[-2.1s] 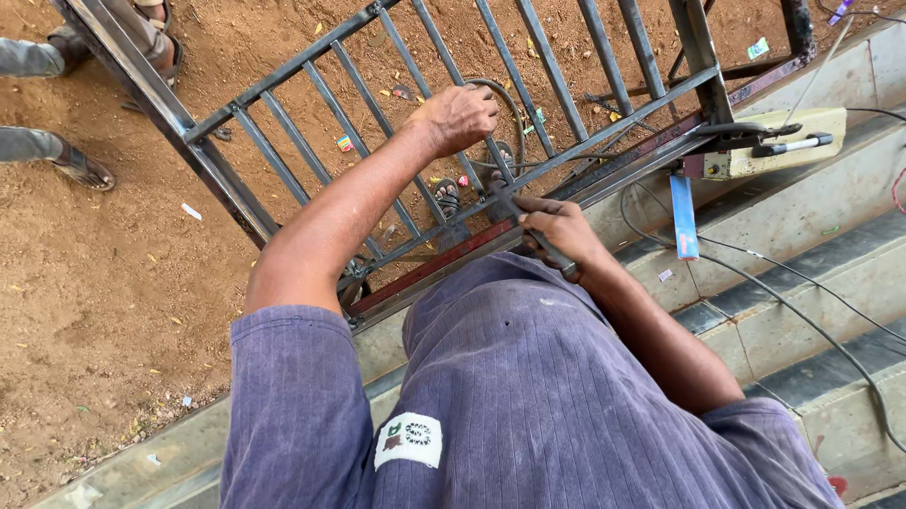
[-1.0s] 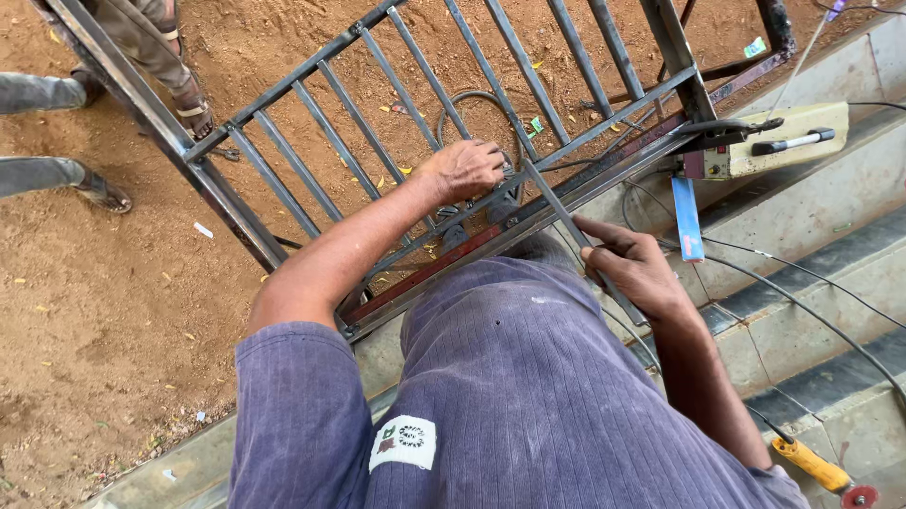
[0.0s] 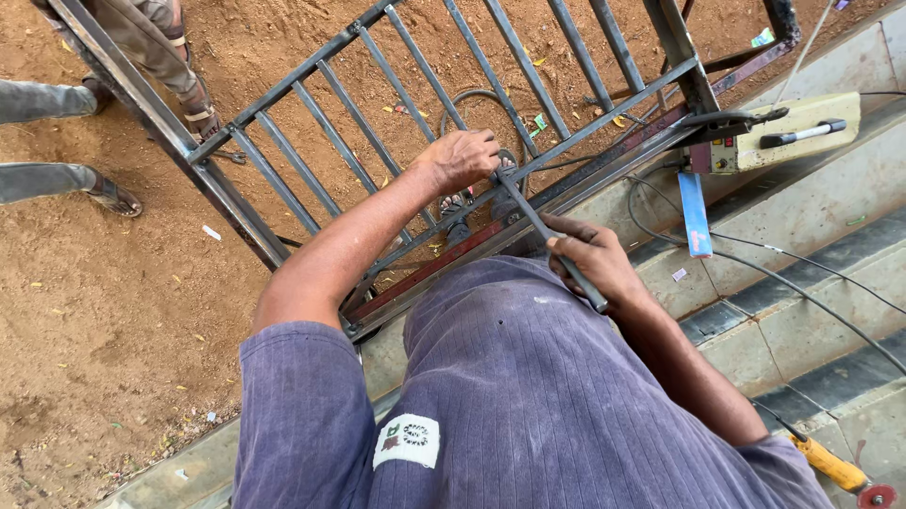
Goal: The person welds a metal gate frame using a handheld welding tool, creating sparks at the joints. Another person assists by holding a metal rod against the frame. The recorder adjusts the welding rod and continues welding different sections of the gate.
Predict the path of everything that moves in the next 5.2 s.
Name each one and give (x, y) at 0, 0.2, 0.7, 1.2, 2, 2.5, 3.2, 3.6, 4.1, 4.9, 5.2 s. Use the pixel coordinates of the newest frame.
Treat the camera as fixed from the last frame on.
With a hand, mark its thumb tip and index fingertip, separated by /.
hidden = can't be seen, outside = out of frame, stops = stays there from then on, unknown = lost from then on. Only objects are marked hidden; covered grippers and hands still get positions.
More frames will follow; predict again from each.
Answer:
welding electrode holder with rod: (726, 123) (726, 123) (726, 123) (726, 123) (726, 123) (726, 123) (726, 123) (726, 123) (726, 123) (748, 122) (777, 112)
short square steel bar: (551, 239) (543, 240) (555, 243) (568, 191) (475, 53) (471, 48) (468, 39) stops
left hand: (478, 164)/(472, 167) (483, 164)/(475, 166) (478, 168)/(473, 168) (485, 182)/(487, 179) (476, 185)/(473, 187) (482, 187)/(482, 188) (483, 193)/(472, 181) (489, 190)/(482, 177) (424, 90)/(402, 77) (410, 56)/(397, 62) (411, 46)/(402, 59)
right hand: (555, 244)/(543, 219) (545, 244)/(537, 219) (560, 251)/(548, 226) (576, 228)/(586, 179) (500, 99)/(501, 59) (495, 100)/(500, 62) (499, 116)/(520, 74) (599, 135)/(611, 102) (694, 161)/(702, 161) (689, 118)/(710, 124) (738, 114)/(806, 89)

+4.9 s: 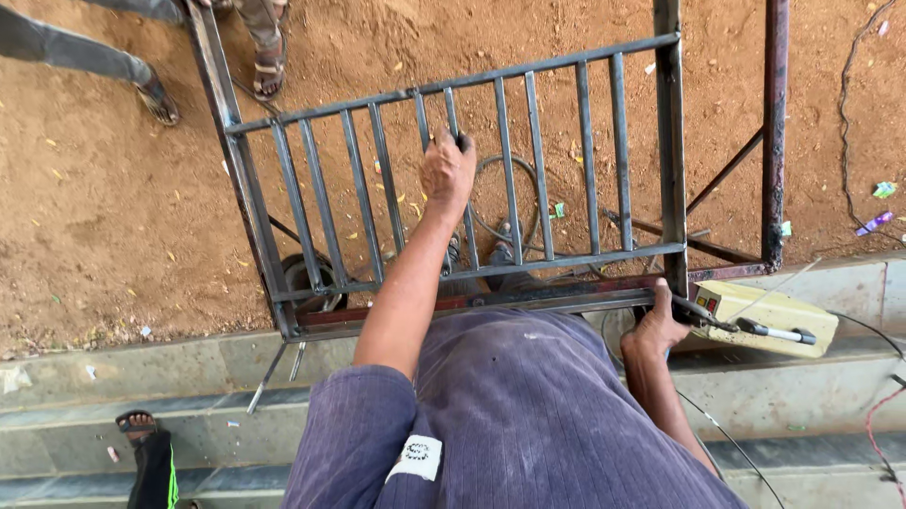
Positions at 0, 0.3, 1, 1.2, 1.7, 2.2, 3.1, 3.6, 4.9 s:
welding electrode holder with rod: (697, 314) (704, 325) (482, 181) (445, 164) (420, 155) (430, 162) (420, 160) (424, 163) (445, 175)
left hand: (463, 137)/(451, 135) (466, 131)/(455, 136) (473, 135)/(463, 136) (473, 135)/(464, 138) (471, 135)/(466, 142) (473, 136)/(466, 139) (467, 141)/(465, 152) (478, 141)/(469, 145) (485, 156)/(469, 146)
right hand: (662, 284)/(679, 294) (690, 305)/(749, 310) (510, 204)/(572, 144) (482, 206)/(533, 138) (471, 206)/(512, 125) (474, 212)/(511, 136) (471, 209)/(504, 134) (476, 204)/(518, 132) (479, 212)/(515, 143)

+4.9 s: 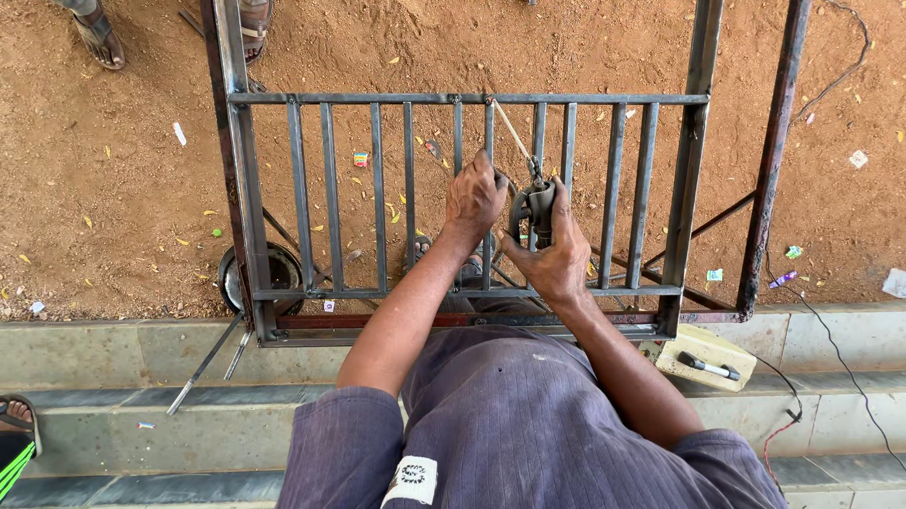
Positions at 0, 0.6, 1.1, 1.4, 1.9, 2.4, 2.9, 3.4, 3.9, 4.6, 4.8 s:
welding electrode holder with rod: (538, 209) (551, 212) (572, 327) (526, 395) (463, 417) (459, 412) stops
left hand: (500, 176)/(486, 164) (498, 172)/(488, 165) (489, 221)/(486, 222) (487, 230)/(482, 217) (480, 230)/(484, 225) (482, 225)/(486, 224) (482, 223)/(482, 222) (475, 252)/(473, 247) (474, 214)/(473, 214) (485, 216)/(488, 214) (476, 216)/(472, 219)
right hand: (506, 236)/(561, 176) (511, 238)/(571, 181) (529, 340)/(591, 298) (483, 396)/(554, 372) (424, 416)/(497, 402) (419, 412)/(492, 396) (421, 409)/(493, 392) (422, 411)/(493, 394) (421, 410)/(490, 389) (419, 414)/(492, 394) (418, 406)/(488, 388)

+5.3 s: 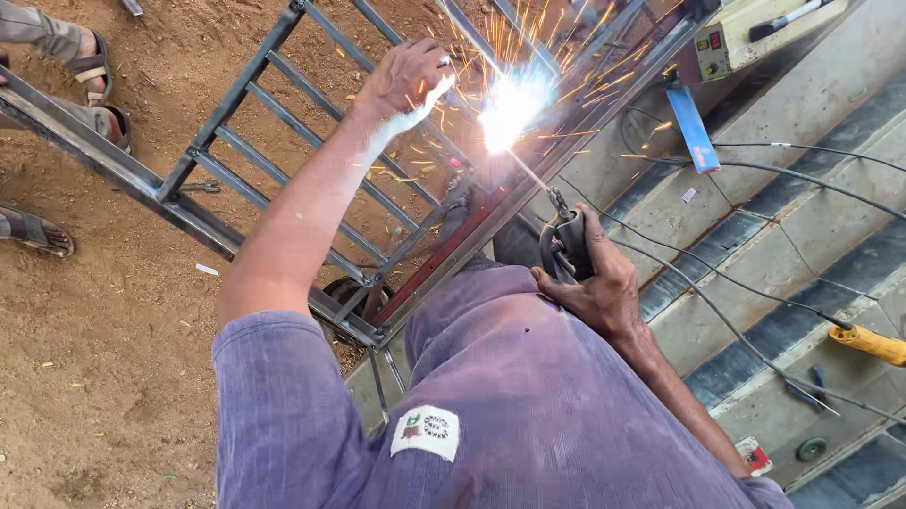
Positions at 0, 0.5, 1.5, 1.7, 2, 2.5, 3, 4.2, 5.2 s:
welding electrode holder with rod: (569, 243) (566, 241) (566, 239) (575, 238) (580, 237) (619, 174) (551, 125) (322, 139) (319, 128)
short square steel bar: (422, 71) (420, 67) (409, 66) (404, 68) (397, 71) (385, 76) (356, 93) stops
short square steel bar: (328, 106) (328, 106) (328, 106) (328, 106) (328, 106) (328, 106) (231, 192) (111, 238) (114, 214)
left hand: (440, 79)/(447, 76) (444, 78)/(440, 56) (428, 82)/(424, 88) (437, 102)/(425, 96) (446, 111)/(432, 119) (410, 111)/(407, 115) (306, 141)/(281, 149) (257, 126)/(253, 139) (254, 116)/(243, 123)
right hand: (538, 274)/(583, 199) (537, 275)/(580, 203) (531, 270)/(580, 200) (533, 268)/(588, 202) (537, 261)/(591, 196) (576, 206)/(615, 139) (519, 178)/(540, 81) (321, 213)/(308, 83) (326, 203)/(296, 76)

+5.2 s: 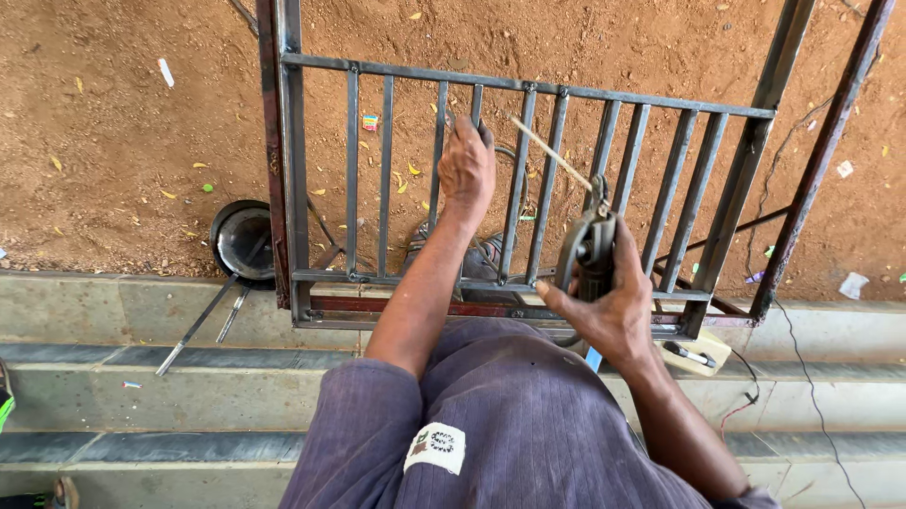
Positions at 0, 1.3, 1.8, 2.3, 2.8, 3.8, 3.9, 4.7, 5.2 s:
welding electrode holder with rod: (595, 252) (549, 187) (548, 185) (548, 185) (547, 185) (689, 232) (697, 241) (623, 349) (528, 384)
short square steel bar: (466, 180) (462, 182) (462, 182) (464, 182) (465, 181) (494, 206) (499, 211) (530, 228) (489, 246)
left hand: (481, 131)/(468, 124) (483, 125)/(475, 125) (484, 124)/(477, 127) (484, 129)/(470, 122) (482, 127)/(478, 132) (473, 241)/(462, 236) (472, 238)/(462, 236) (474, 235)/(455, 207) (457, 187)/(459, 194)
right hand: (541, 287)/(613, 212) (514, 225)/(563, 152) (512, 228)/(563, 153) (514, 228)/(563, 151) (513, 223)/(543, 165) (622, 259)/(709, 206) (629, 265)/(718, 215) (584, 375)/(641, 315) (489, 405)/(553, 357)

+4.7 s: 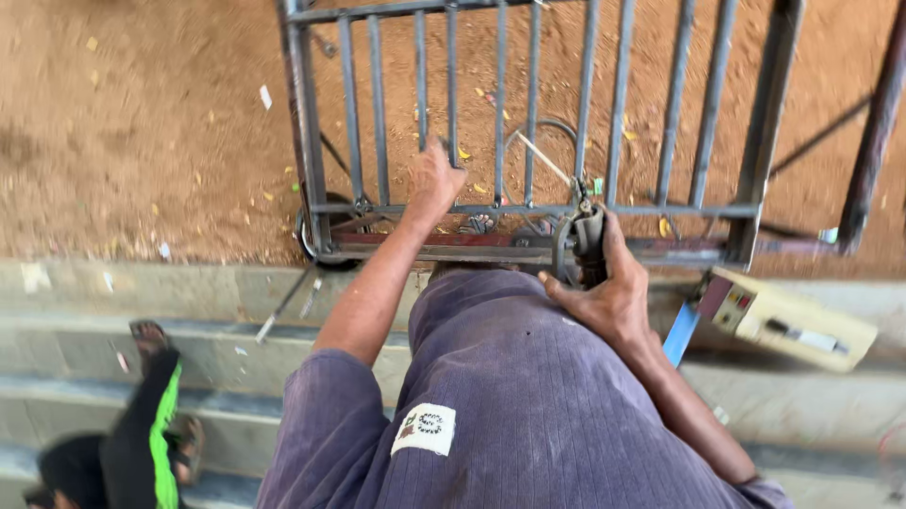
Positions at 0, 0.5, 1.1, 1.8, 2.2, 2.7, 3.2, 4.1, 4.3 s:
welding electrode holder with rod: (587, 243) (487, 289) (440, 295) stops
left hand: (462, 166)/(440, 140) (434, 115)/(438, 122) (447, 124)/(445, 121) (448, 132)/(452, 126) (447, 149)/(442, 146) (449, 157)/(444, 153) stops
right hand: (545, 276)/(607, 201) (447, 311)/(513, 260) (407, 313)/(464, 275) (404, 308)/(461, 272) (406, 308)/(465, 272) (405, 308)/(464, 273) (404, 309)/(461, 271) (401, 304)/(451, 267) (407, 306)/(460, 272)

